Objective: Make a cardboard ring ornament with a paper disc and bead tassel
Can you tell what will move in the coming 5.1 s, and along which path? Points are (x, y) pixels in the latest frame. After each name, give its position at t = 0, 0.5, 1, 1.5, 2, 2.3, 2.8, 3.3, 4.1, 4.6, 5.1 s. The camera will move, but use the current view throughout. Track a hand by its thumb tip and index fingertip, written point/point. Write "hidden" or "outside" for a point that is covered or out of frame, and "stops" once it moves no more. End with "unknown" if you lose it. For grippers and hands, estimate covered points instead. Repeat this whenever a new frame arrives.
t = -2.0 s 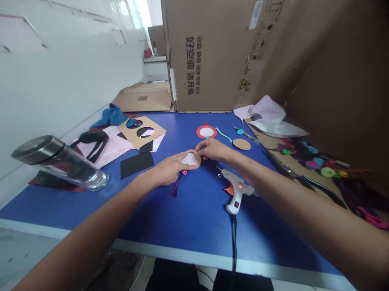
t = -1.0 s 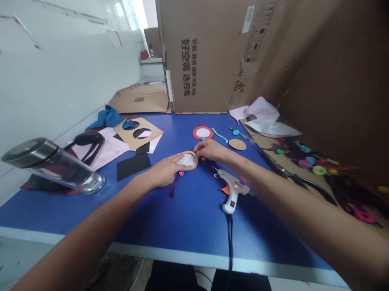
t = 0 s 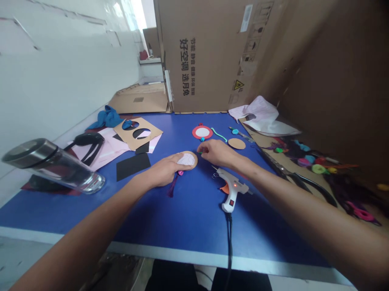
right hand: (205, 155)/(197, 153) (208, 158)/(195, 159) (198, 156)/(193, 155) (194, 158)/(193, 155) (195, 157)/(192, 154) (193, 155)/(190, 155) (193, 155)/(190, 153) (191, 157)/(188, 156) (192, 164)/(185, 164) (194, 163)/(189, 166) (195, 161)/(188, 161)

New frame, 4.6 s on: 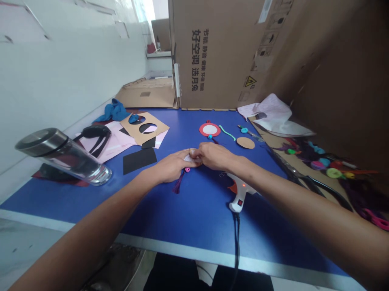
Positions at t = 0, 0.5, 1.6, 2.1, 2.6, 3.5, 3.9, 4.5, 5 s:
white hot glue gun: (242, 188) (242, 188) (242, 188) (242, 188) (242, 188) (247, 178) (261, 174) (264, 150) (218, 146)
right hand: (200, 160)/(195, 163) (202, 157)/(194, 158) (201, 154)/(197, 158) (208, 149)/(199, 149) (248, 170)/(248, 162) (244, 192)/(253, 187) (260, 185)/(260, 182) (247, 157)/(246, 157) (216, 150)/(216, 156)

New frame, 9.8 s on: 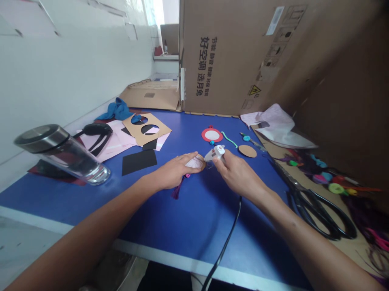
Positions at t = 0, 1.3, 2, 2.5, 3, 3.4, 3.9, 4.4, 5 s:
white hot glue gun: (216, 154) (255, 182) (246, 205) stops
right hand: (215, 158)/(216, 162) (254, 182)/(253, 191) (205, 173)/(201, 162) (204, 175)/(202, 165) (205, 173)/(203, 163) (204, 171)/(203, 161) (201, 169)/(202, 161) (201, 167)/(201, 158) (199, 164)/(200, 157)

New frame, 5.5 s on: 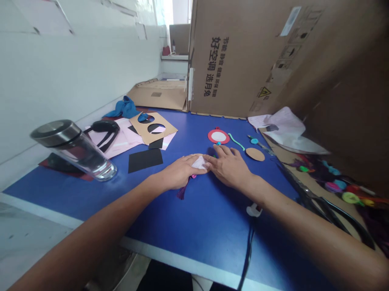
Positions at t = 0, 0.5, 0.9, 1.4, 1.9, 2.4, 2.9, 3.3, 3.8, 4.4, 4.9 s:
right hand: (207, 163)/(205, 156) (214, 167)/(209, 160) (216, 173)/(210, 165) (215, 172)/(210, 164) (210, 164)/(207, 158) (208, 162)/(204, 156) (215, 172)/(209, 163) (216, 175)/(210, 167) (211, 165)/(207, 159) (212, 165)/(207, 159) (215, 178)/(210, 169)

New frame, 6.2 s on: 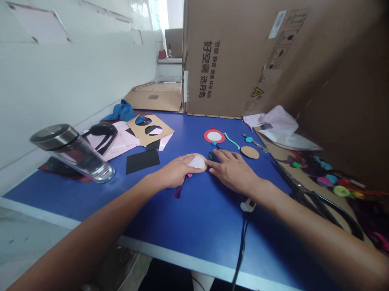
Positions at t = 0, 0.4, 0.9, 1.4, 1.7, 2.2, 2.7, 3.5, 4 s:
right hand: (212, 169)/(206, 161) (212, 175)/(205, 167) (209, 164)/(205, 159) (202, 160)/(198, 154) (207, 164)/(203, 159) (210, 175)/(205, 167) (209, 165)/(205, 160) (232, 155)/(226, 146) (264, 163)/(255, 160)

